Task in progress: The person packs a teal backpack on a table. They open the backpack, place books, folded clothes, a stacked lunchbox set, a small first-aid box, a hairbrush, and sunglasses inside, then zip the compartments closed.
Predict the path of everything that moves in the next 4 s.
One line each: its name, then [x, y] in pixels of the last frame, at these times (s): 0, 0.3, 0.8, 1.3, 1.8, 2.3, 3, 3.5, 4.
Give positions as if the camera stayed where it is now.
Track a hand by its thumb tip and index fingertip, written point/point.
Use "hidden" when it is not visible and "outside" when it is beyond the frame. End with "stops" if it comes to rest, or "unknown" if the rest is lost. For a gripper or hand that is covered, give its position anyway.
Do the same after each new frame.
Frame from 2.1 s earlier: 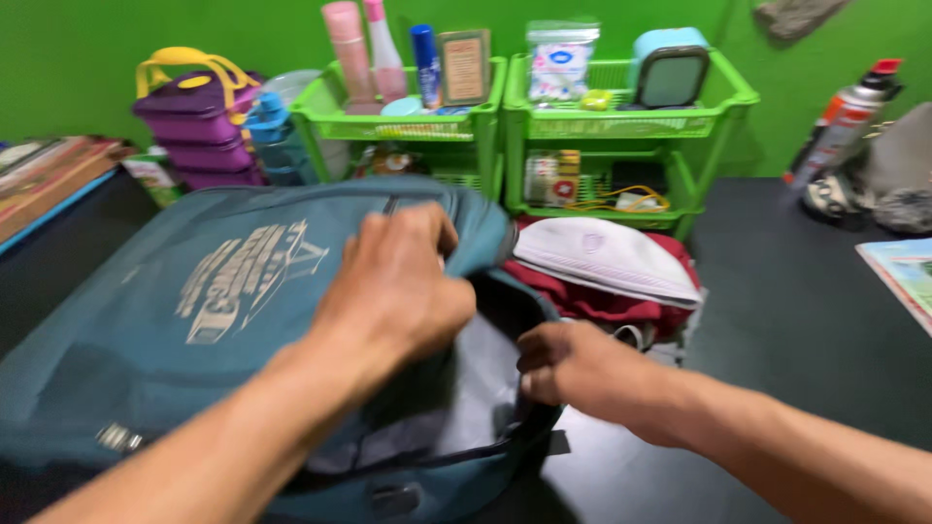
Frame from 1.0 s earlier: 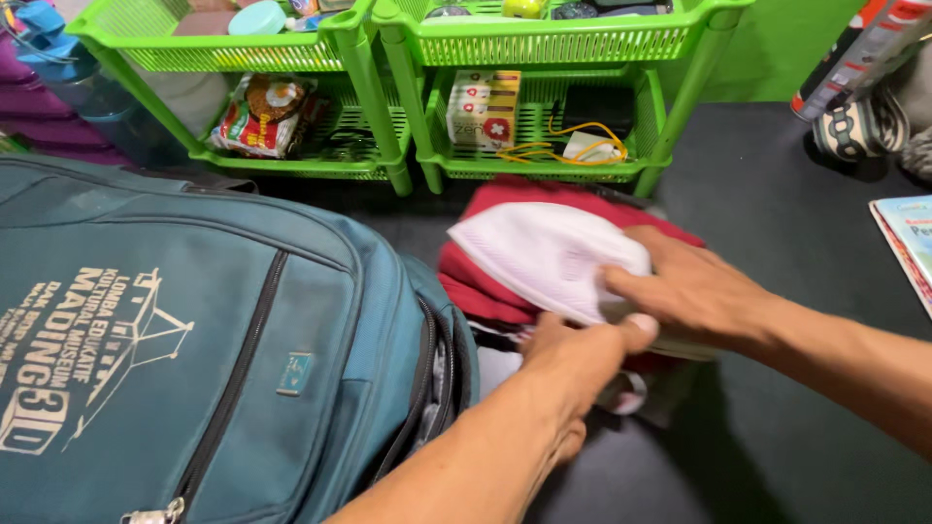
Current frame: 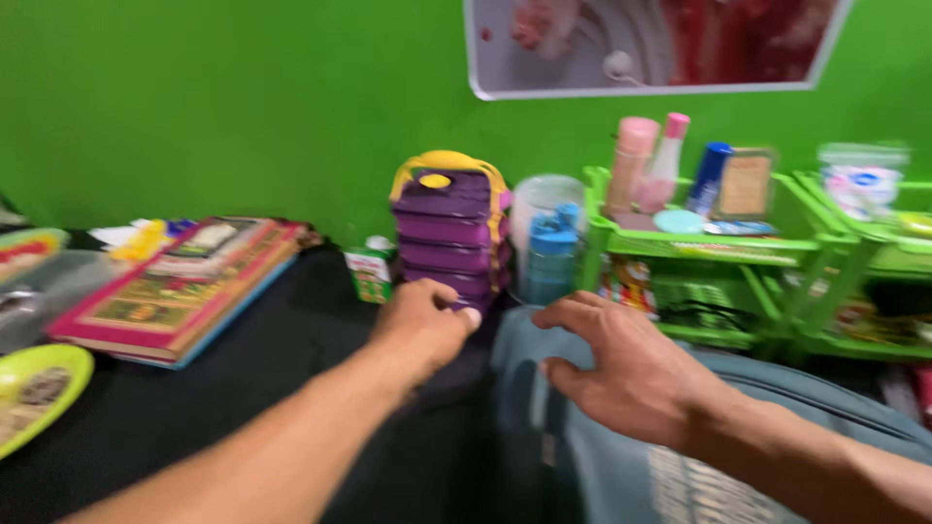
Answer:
purple lunchbox stack with yellow handle: [451, 240] [451, 240] [457, 247] [429, 320] [387, 383] [370, 398] [345, 418] [345, 406] [335, 403]
purple lunchbox with yellow valve: [449, 201] [449, 201] [455, 208] [429, 286] [392, 344] [397, 364] [356, 377] [355, 389] [344, 394]
purple lunchbox with yellow valve: [446, 233] [446, 233] [448, 261] [407, 351] [358, 419] [335, 363] stops
left hand: [475, 313]/[452, 297] [455, 309]/[434, 283] [442, 225]/[449, 227] [396, 282]/[380, 302] [327, 328]/[328, 360] [329, 323]/[343, 319] [458, 324]/[494, 339] [470, 332]/[477, 335] [461, 337]/[467, 344]
right hand: [548, 366]/[536, 316] [497, 356]/[496, 314] [520, 248]/[542, 226] [487, 310]/[509, 317] [426, 360]/[449, 373] [449, 379]/[471, 393] [416, 392]/[450, 407] [422, 407]/[463, 407] [415, 404]/[447, 419]

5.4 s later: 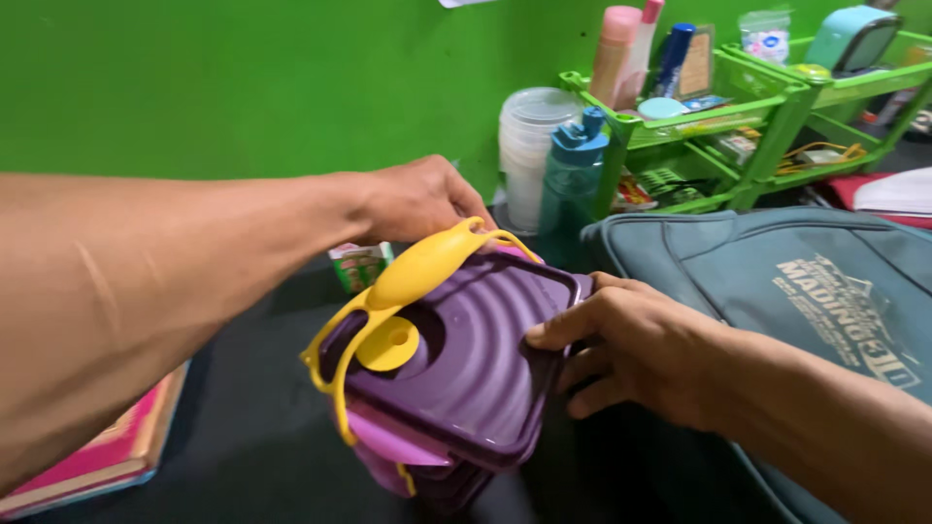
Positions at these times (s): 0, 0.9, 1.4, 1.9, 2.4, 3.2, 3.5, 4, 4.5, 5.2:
purple lunchbox stack with yellow handle: [430, 400] [439, 422] [413, 360] [413, 360] [423, 353] [410, 381] [434, 423] [474, 447] [448, 430] [483, 337]
purple lunchbox with yellow valve: [459, 357] [476, 346] [614, 278] [774, 257] [744, 270] stops
purple lunchbox with yellow valve: [412, 339] [412, 339] [412, 339] [412, 339] [416, 332] [423, 350] [462, 368] [455, 392] [527, 367] [817, 218]
left hand: [493, 240]/[489, 235] [474, 227]/[480, 225] [396, 203]/[402, 177] [389, 289]/[321, 192] [337, 343]/[337, 363] [307, 367]/[318, 337] [366, 287]/[368, 266] [438, 283]/[433, 296] [416, 274]/[419, 284] [475, 230]/[414, 149]
right hand: [536, 326]/[562, 324] [540, 272]/[530, 278] [710, 253]/[723, 253] [836, 268]/[816, 292] [471, 327]/[483, 356] [497, 317]/[508, 330] [507, 314]/[510, 298] [499, 337]/[502, 354] [595, 328]/[620, 310] [895, 223]/[879, 248]

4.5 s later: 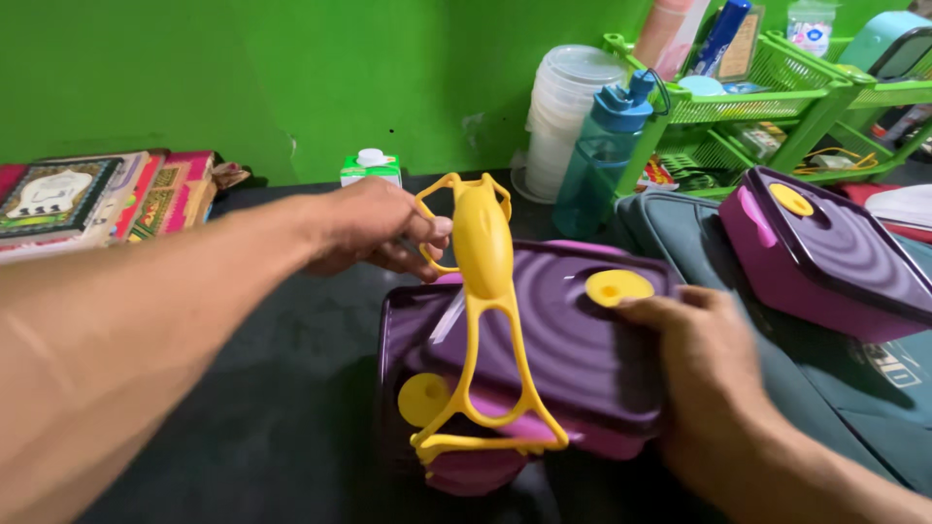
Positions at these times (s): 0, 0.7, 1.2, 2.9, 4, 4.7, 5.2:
teal backpack: [815, 386] [815, 386] [815, 386] [815, 386] [815, 386] [815, 386] [828, 356]
purple lunchbox stack with yellow handle: [459, 393] [520, 299] [478, 223] [474, 158] [501, 154] stops
purple lunchbox with yellow valve: [827, 255] [827, 255] [814, 268] [766, 288] outside [931, 390] [876, 358]
purple lunchbox with yellow valve: [561, 335] [851, 218] [830, 229] [809, 231] outside outside outside
left hand: [436, 229]/[438, 241] [527, 184]/[473, 83] [483, 257]/[508, 220] [472, 179]/[418, 140] outside outside/[917, 331] outside
right hand: [631, 302]/[653, 288] [925, 231]/[899, 255] [894, 242]/[880, 255] [850, 243]/[849, 265] outside outside outside

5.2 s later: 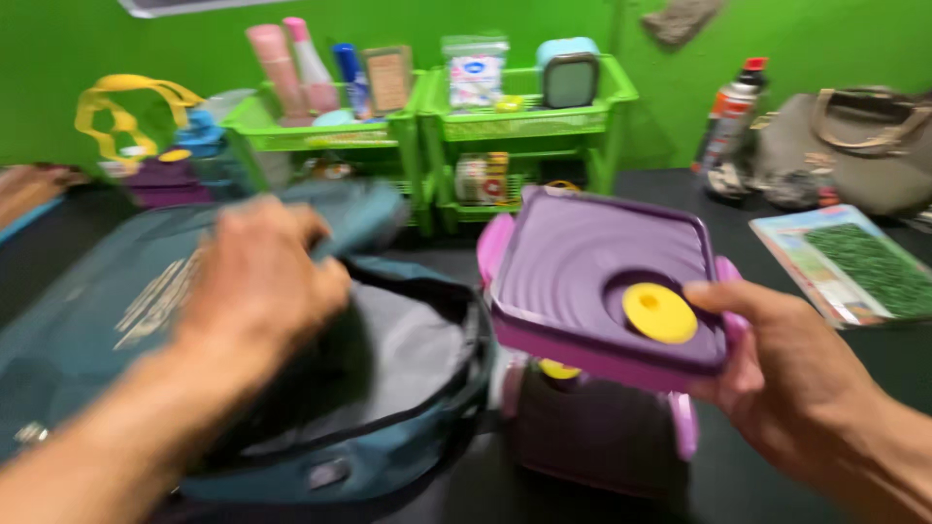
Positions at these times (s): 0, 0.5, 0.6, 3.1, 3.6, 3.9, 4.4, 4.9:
teal backpack: [248, 371] [227, 374] [222, 379] hidden hidden [232, 320] [267, 374] [266, 354]
purple lunchbox with yellow valve: [597, 422] [597, 422] [597, 422] [360, 260] [319, 350] [354, 251] [339, 299] [329, 303]
purple lunchbox with yellow valve: [612, 288] [304, 324] [278, 336] hidden hidden hidden [131, 353] hidden
left hand: [333, 265]/[325, 236] [161, 164]/[175, 129] [177, 167]/[187, 136] unknown
right hand: [685, 294]/[661, 292] [335, 302]/[350, 312] [300, 315]/[308, 322] [350, 256]/[383, 262] [273, 268]/[269, 274] [306, 167]/[298, 169] [349, 281]/[363, 286] [329, 289]/[329, 303]

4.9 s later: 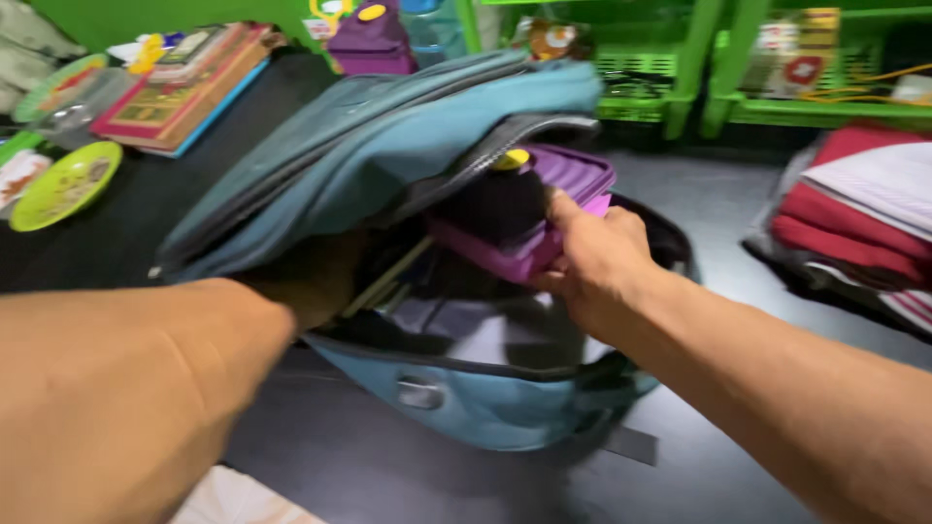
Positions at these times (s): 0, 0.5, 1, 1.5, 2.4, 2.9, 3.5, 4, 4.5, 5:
teal backpack: [430, 240] [521, 237] [540, 234] [396, 211] [396, 211] [396, 211] [364, 197] [478, 264] [428, 201] [404, 214]
folded red and grey clothes: [852, 226] [852, 226] [852, 226] [852, 226] outside outside outside [547, 235] [613, 248] [629, 241]
white cap: [881, 182] outside outside outside outside stops
left hand: [340, 275]/[331, 274] [419, 257]/[407, 258] [554, 93]/[535, 107] [793, 275]/[733, 276] [917, 377]/[845, 366] outside [604, 219]/[662, 78] [485, 109]/[508, 61] [547, 321]/[547, 300] [564, 293]/[574, 270]
right hand: [544, 192]/[538, 209] [605, 135]/[612, 141] [465, 115]/[471, 115] outside outside outside outside [574, 298]/[561, 190] [662, 214]/[637, 181] [667, 335]/[669, 259]

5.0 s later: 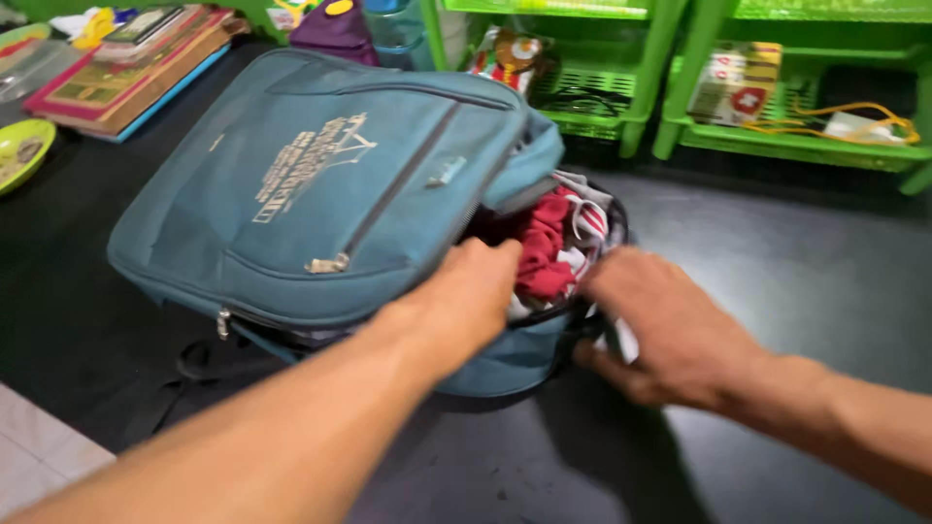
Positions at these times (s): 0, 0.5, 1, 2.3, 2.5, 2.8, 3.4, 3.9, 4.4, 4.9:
teal backpack: [357, 211] [375, 240] [362, 264] [405, 239] [399, 253] [423, 251] [403, 255] [423, 251] [540, 272] [545, 283]
folded red and grey clothes: [553, 247] [577, 319] [522, 322] [522, 322] [522, 322] [522, 322] [522, 322] hidden hidden hidden
white cap: outside outside outside outside [883, 277] [578, 419] [620, 356] hidden hidden hidden
left hand: [489, 293]/[501, 271] [492, 391]/[502, 373] [523, 184]/[490, 131] [564, 304]/[550, 268] [521, 227]/[516, 185] [591, 388]/[560, 323] [563, 395]/[568, 324] [865, 463]/[874, 385] [523, 118]/[520, 95] [540, 76]/[531, 80]
right hand: [571, 333]/[575, 264] [610, 407]/[624, 404] [644, 515]/[658, 492] outside [898, 257]/[898, 275] [551, 251]/[599, 242] [695, 461]/[715, 432] [781, 401]/[765, 381] [735, 139]/[728, 146] [544, 71]/[540, 76]

